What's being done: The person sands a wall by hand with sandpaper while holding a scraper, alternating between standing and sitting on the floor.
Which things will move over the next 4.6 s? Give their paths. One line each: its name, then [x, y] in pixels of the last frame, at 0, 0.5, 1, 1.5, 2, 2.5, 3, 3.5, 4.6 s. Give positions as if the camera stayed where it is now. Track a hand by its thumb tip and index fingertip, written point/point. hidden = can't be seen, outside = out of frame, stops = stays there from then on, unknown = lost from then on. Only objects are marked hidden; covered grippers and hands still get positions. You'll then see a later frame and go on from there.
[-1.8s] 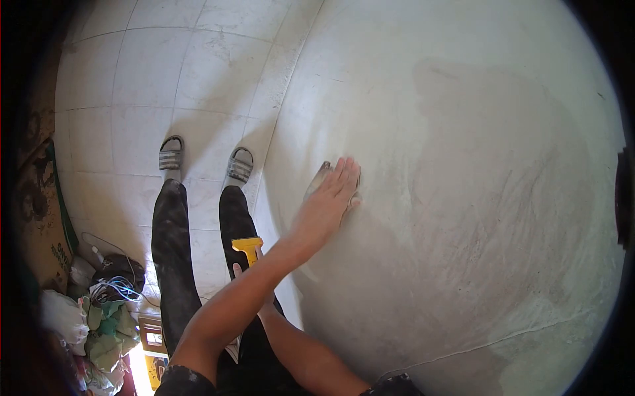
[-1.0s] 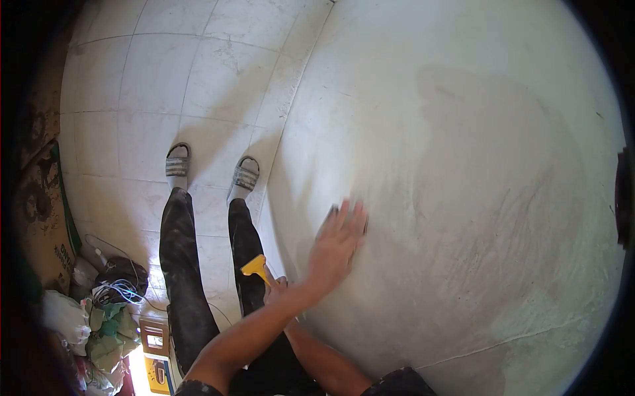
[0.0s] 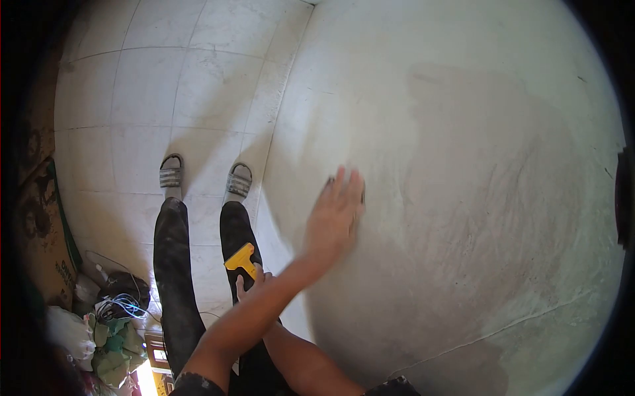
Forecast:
brown folded sandpaper: [342, 196] [345, 225] [342, 198] [352, 178] [352, 208] [344, 205] [342, 208] [346, 198] [384, 233]
left hand: [360, 208]/[363, 177] [363, 229]/[364, 197] [365, 202]/[363, 169] [373, 181]/[373, 153] [349, 207]/[351, 201] [335, 201]/[343, 195] [312, 192]/[329, 189] [320, 193]/[334, 188] [380, 251]/[380, 221]
right hand: [239, 276]/[258, 264] [241, 274]/[258, 262] [242, 278]/[259, 264] [239, 280]/[254, 264] [247, 276]/[264, 260] [243, 284]/[259, 269] [250, 283]/[257, 275] [239, 282]/[257, 266] [242, 278]/[257, 261]

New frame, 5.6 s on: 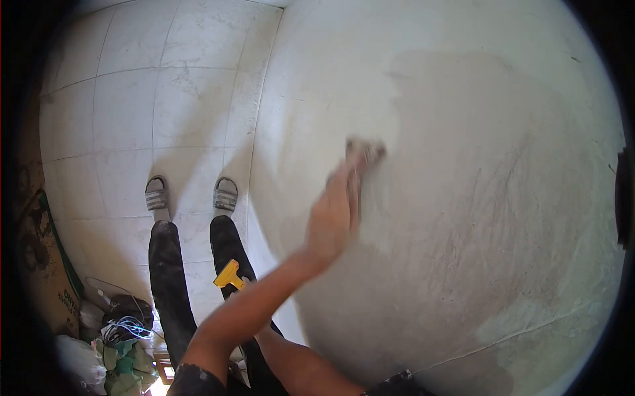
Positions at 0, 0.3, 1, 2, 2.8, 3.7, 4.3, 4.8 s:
brown folded sandpaper: [359, 166] [371, 216] [373, 249] [338, 143] [345, 148] [341, 147] [344, 231] [334, 157]
left hand: [356, 186]/[351, 159] [355, 234]/[369, 208] [355, 255]/[375, 237] [341, 185]/[338, 149] [345, 181]/[343, 171] [336, 183]/[334, 156] [337, 232]/[345, 214] [327, 180]/[330, 161]

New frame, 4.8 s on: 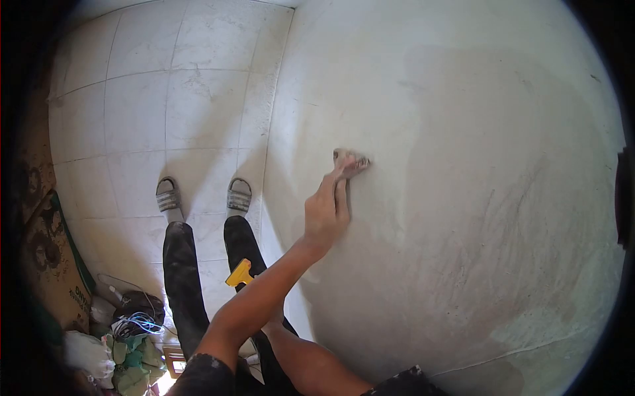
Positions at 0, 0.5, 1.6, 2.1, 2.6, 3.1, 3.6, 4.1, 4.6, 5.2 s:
brown folded sandpaper: [348, 168] [353, 233] [351, 172] [352, 182] [346, 138] [354, 199] [335, 169] [368, 217] [401, 297] [292, 184]
left hand: [341, 191]/[344, 172] [348, 232]/[354, 209] [345, 190]/[346, 172] [347, 191]/[347, 168] [345, 165]/[344, 148] [347, 194]/[351, 174] [336, 197]/[340, 181] [355, 254]/[366, 235] [369, 216]/[386, 195] [281, 198]/[286, 188]
right hand: [248, 303]/[256, 284] [243, 296]/[260, 278] [246, 304]/[259, 281] [245, 296]/[258, 278] [245, 301]/[256, 279] [243, 298]/[258, 280] [244, 296]/[257, 277] [249, 299]/[264, 281] [245, 301]/[258, 282] [233, 295]/[249, 278]

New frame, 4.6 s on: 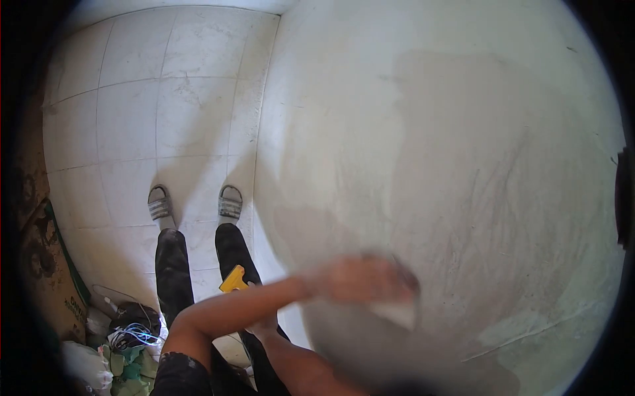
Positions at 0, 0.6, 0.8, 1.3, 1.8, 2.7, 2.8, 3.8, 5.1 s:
brown folded sandpaper: [395, 292] [279, 183] [204, 291] hidden hidden hidden hidden hidden hidden
yellow scraper: [235, 282] [229, 284] [230, 288] outside hidden hidden hidden hidden hidden
left hand: [357, 211]/[373, 188] [268, 196]/[273, 188] [189, 298]/[208, 277] unknown
right hand: [238, 307]/[251, 288] [225, 300]/[241, 283] [219, 295]/[233, 284] outside unknown

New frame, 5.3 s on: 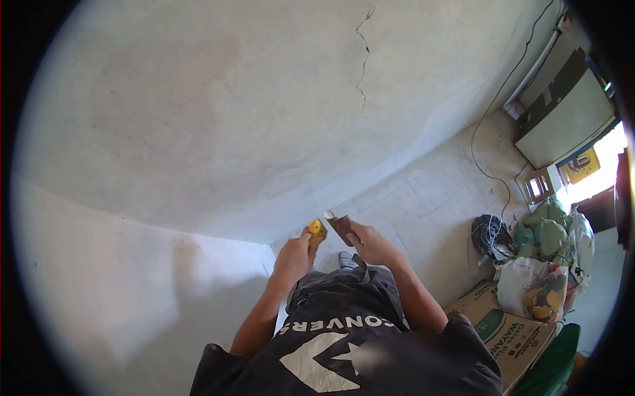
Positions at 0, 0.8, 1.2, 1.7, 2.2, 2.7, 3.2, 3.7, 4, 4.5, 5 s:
brown folded sandpaper: [340, 227] [334, 231] [332, 226] [327, 234] [322, 245] [327, 239] [328, 238] [329, 225] [332, 206] [339, 203] [333, 201]
yellow scraper: [316, 234] [324, 242] [316, 235] [313, 243] [309, 250] [313, 245] [315, 245] [321, 237] [322, 218] [328, 215] [317, 210]
left hand: [323, 240]/[315, 235] [326, 248]/[317, 243] [320, 244]/[314, 242] [318, 250]/[316, 249] [315, 257]/[314, 256] [319, 252]/[318, 249] [321, 251]/[319, 249] [326, 243]/[323, 240] [328, 226]/[324, 223] [333, 222]/[327, 218] [330, 220]/[324, 217]
right hand: [351, 236]/[349, 231] [351, 246]/[337, 236] [351, 242]/[336, 233] [351, 246]/[331, 233] [344, 259]/[332, 251] [339, 248]/[334, 245] [342, 247]/[334, 243] [341, 243]/[329, 226] [342, 229]/[332, 207] [346, 226]/[338, 202] [342, 226]/[334, 202]

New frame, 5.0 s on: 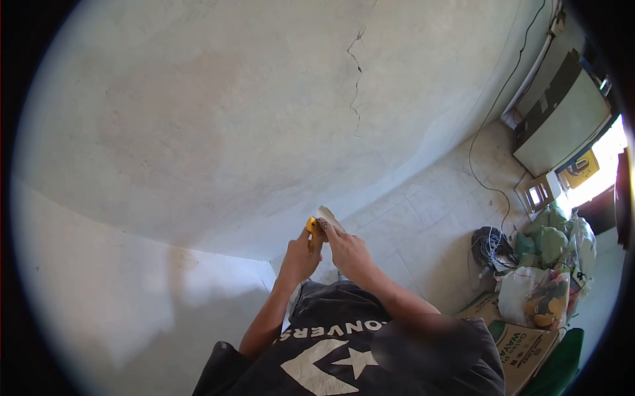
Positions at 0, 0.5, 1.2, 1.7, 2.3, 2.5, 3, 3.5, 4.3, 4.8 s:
brown folded sandpaper: [327, 220] [346, 234] [359, 233] [341, 234] [324, 214] [326, 210] [337, 207] [328, 213] [319, 204] [337, 201]
yellow scraper: [313, 229] [292, 249] [289, 253] [308, 258] [313, 270] [313, 271] [312, 270] [313, 271] [313, 269] [309, 273]
left hand: [324, 238]/[319, 235] [297, 252]/[294, 253] [291, 268]/[286, 263] [316, 258]/[312, 263] [314, 275]/[309, 272] [313, 275]/[309, 271] [313, 273]/[309, 270] [313, 273]/[309, 271] [314, 272]/[310, 270] [310, 275]/[306, 274]
right hand: [337, 243]/[329, 220] [356, 230]/[347, 223] [364, 233]/[359, 230] [341, 232]/[340, 230] [319, 217]/[331, 209] [321, 216]/[331, 206] [327, 210]/[337, 205] [329, 209]/[323, 212] [319, 209]/[325, 203] [338, 209]/[340, 207]

